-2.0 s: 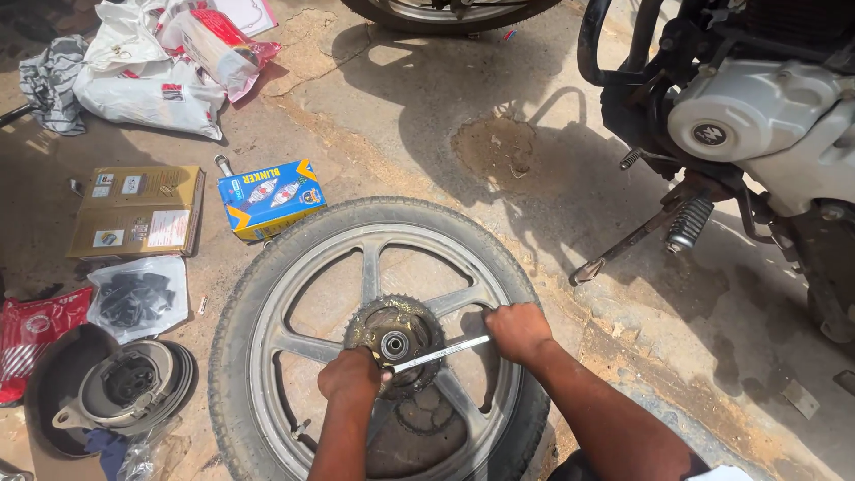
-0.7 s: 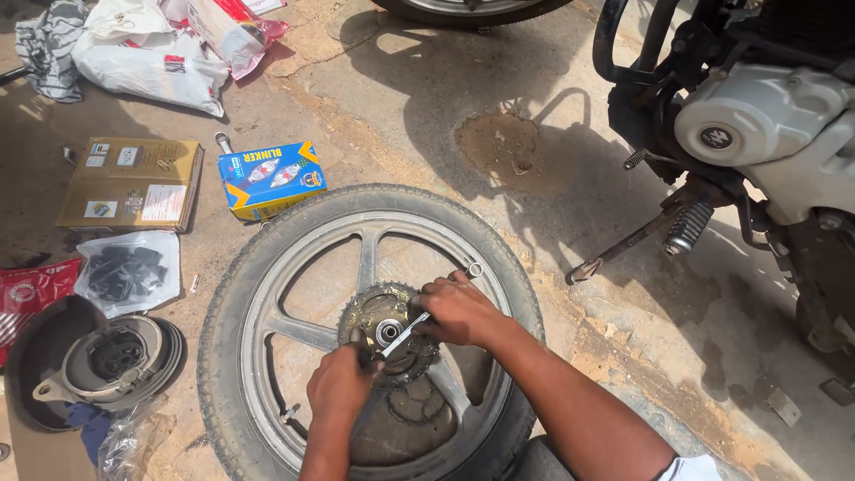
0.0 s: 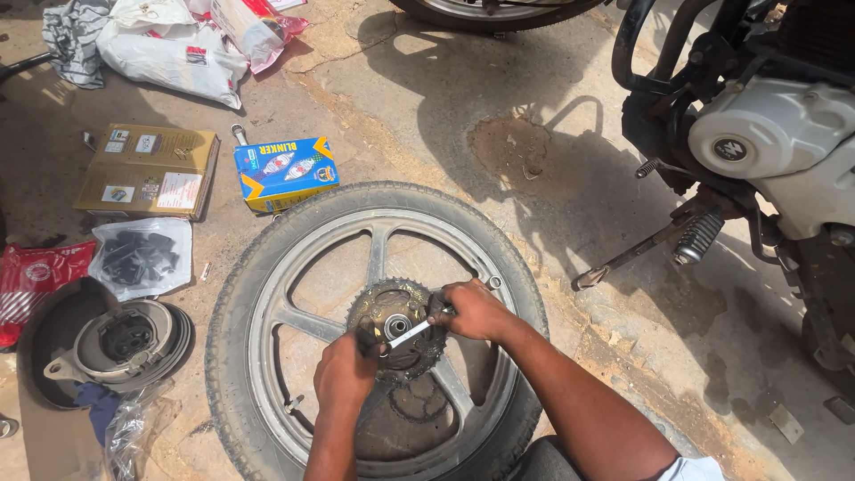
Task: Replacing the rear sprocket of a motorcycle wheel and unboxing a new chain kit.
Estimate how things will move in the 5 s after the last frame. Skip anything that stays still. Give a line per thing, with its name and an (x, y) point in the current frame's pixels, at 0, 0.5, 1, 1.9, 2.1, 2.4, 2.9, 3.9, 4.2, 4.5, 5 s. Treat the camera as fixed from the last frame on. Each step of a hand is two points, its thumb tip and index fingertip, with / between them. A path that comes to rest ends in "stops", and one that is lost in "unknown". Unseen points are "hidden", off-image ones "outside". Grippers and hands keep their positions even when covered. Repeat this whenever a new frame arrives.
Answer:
silver ring spanner: (437, 318) (408, 401) (449, 361) (426, 396) (454, 383) (454, 383) (421, 422) (467, 404) (426, 431) (424, 434) (493, 356)
worn rear sprocket with hub: (397, 327) (390, 319) (392, 329) (390, 343) (398, 335) (392, 336) (399, 333) (396, 333) (395, 334) (396, 338) (404, 335)
left hand: (382, 346)/(369, 344) (383, 345)/(374, 341) (381, 351)/(367, 344) (379, 363)/(360, 352) (381, 360)/(362, 355) (420, 330)/(412, 321) (428, 345)/(416, 317) (426, 342)/(417, 328) (435, 349)/(417, 324) (431, 349)/(419, 321) (428, 348)/(421, 329)
right hand: (432, 321)/(444, 313) (399, 398)/(401, 389) (419, 382)/(427, 380) (400, 394)/(402, 404) (435, 380)/(438, 377) (440, 370)/(445, 399) (427, 391)/(411, 406) (453, 368)/(459, 389) (423, 397)/(416, 404) (419, 391)/(409, 402) (486, 357)/(483, 351)

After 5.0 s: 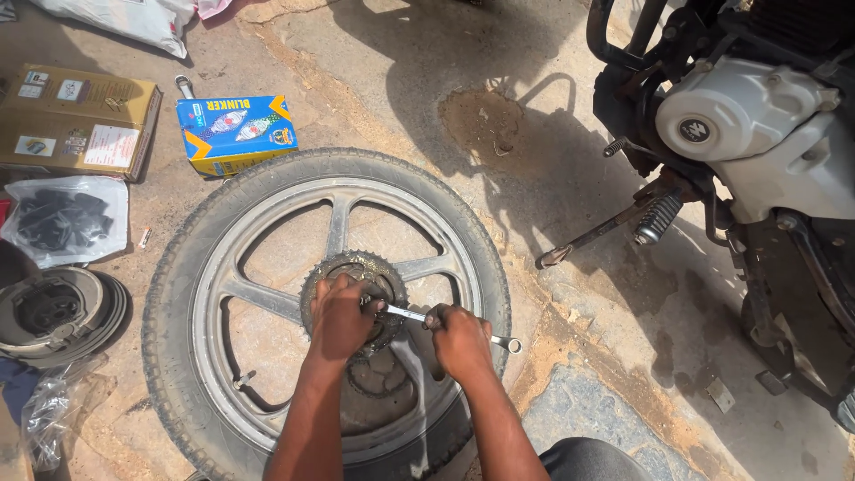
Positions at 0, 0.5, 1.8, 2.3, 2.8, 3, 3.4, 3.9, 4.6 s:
silver ring spanner: (445, 325) (363, 401) (420, 340) (383, 411) (432, 330) (431, 384) (441, 346) (445, 351) (440, 360)
worn rear sprocket with hub: (354, 302) (344, 306) (337, 298) (344, 306) stops
left hand: (379, 315)/(372, 296) (377, 317)/(371, 301) (341, 324)/(339, 311) (331, 336)/(333, 307) (338, 331)/(334, 310) (342, 339)/(342, 318) (349, 349)/(347, 323) (350, 343)/(354, 322) (366, 343)/(352, 319)
right hand: (438, 325)/(435, 320) (369, 371)/(361, 372) (406, 328)/(394, 312) (356, 356)/(367, 360) (405, 328)/(410, 322) (392, 346)/(403, 344) (394, 314)/(415, 315) (396, 319)/(417, 320) (390, 337)/(410, 332)

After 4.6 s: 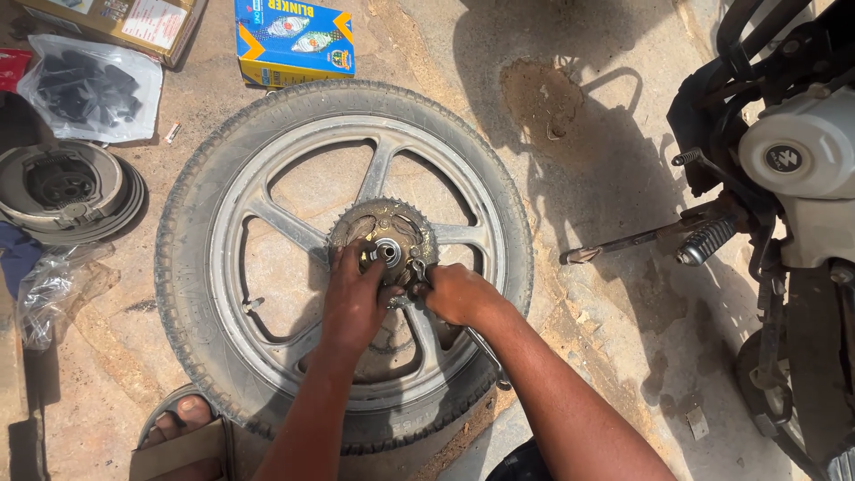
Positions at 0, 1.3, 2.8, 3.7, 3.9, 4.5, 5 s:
silver ring spanner: (462, 323) (453, 320) (463, 300) (433, 331) (421, 333) (448, 283) (451, 275)
right hand: (419, 288)/(437, 290) (422, 274)/(437, 279) (426, 277)/(433, 289) (414, 280)/(426, 314) (409, 278)/(425, 310) (432, 247)/(449, 254) (426, 270)/(426, 247)

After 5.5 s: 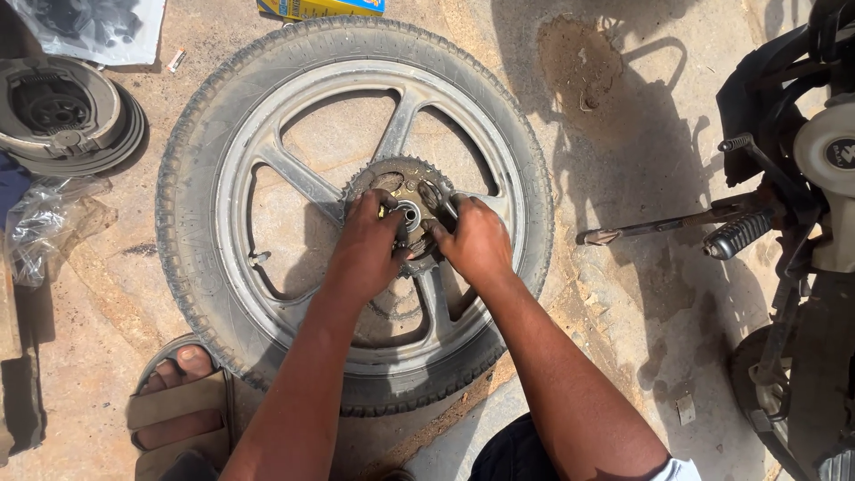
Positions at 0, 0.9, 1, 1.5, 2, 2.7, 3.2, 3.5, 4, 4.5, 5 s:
silver ring spanner: (470, 235) (468, 236) (469, 231) (472, 238) (479, 243) (427, 264) (366, 302) (353, 300) (330, 290) (462, 250) (441, 256)
left hand: (409, 257)/(400, 220) (400, 213)/(386, 199) (394, 206)/(382, 195) (375, 199)/(374, 197) (357, 194)/(364, 205) (349, 183)/(351, 210) (377, 201)/(374, 199) (375, 205)/(370, 192) (374, 200)/(371, 202) (371, 208)/(367, 194) (371, 214)/(379, 194)
right hand: (439, 235)/(451, 205) (439, 231)/(449, 196) (436, 227)/(455, 197) (438, 234)/(453, 213) (436, 232)/(455, 210) (400, 223)/(402, 222) (363, 262)/(356, 271) (358, 259)/(347, 264) (336, 282)/(329, 287) (471, 270)/(476, 273) (437, 259)/(432, 257)

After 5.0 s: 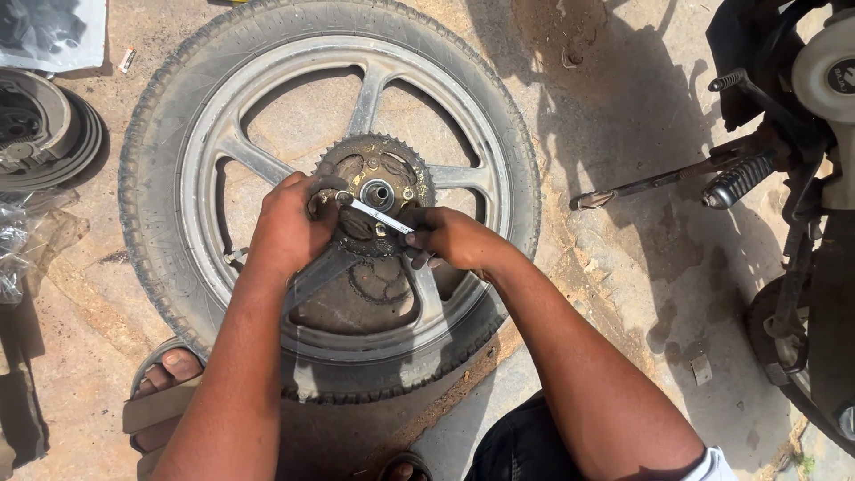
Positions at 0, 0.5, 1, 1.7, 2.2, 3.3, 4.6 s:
silver ring spanner: (415, 235) (408, 190) (425, 186) (429, 199) (428, 199) (438, 204) (425, 162)
left hand: (332, 199)/(340, 177) (341, 210)/(336, 187) (345, 207)/(326, 173) (349, 213)/(318, 182) (346, 213)/(334, 185) (344, 209)/(337, 180) (290, 165)/(290, 180)
right hand: (410, 239)/(408, 237) (405, 213)/(394, 206) (422, 189)/(417, 194) (424, 200)/(427, 206) (422, 201)/(428, 212) (432, 189)/(436, 205) (392, 154)/(410, 152)

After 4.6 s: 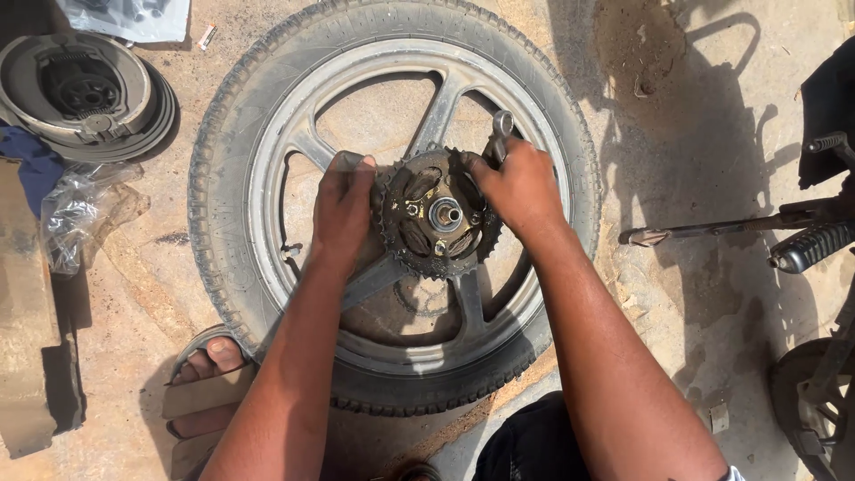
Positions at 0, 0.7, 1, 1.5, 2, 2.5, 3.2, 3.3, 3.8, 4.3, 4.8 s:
silver ring spanner: (514, 180) (488, 173) (487, 172) (483, 167) (472, 177) (469, 178) (497, 185) (503, 186) (545, 260) (470, 342) (457, 327)
bunch of small metal nuts: hidden hidden hidden (344, 219) (349, 207) (348, 213) hidden hidden hidden (333, 228) (333, 238)
left hand: (384, 166)/(379, 180) (337, 184)/(346, 197) (346, 184)/(356, 195) (334, 177)/(355, 185) (325, 170)/(352, 180) (335, 176)/(356, 180) (328, 212)/(332, 206) (329, 229)/(334, 213) (328, 233)/(331, 213) (310, 187)/(315, 185) (443, 196)/(388, 159)
right hand: (483, 168)/(499, 168) (456, 177)/(475, 154) (455, 169)/(472, 150) (444, 176)/(462, 157) (441, 185)/(457, 156) (442, 185)/(451, 153) (470, 182)/(476, 177) (477, 184)/(486, 180) (540, 225)/(537, 224) (462, 331)/(452, 323) (527, 239)/(533, 243)

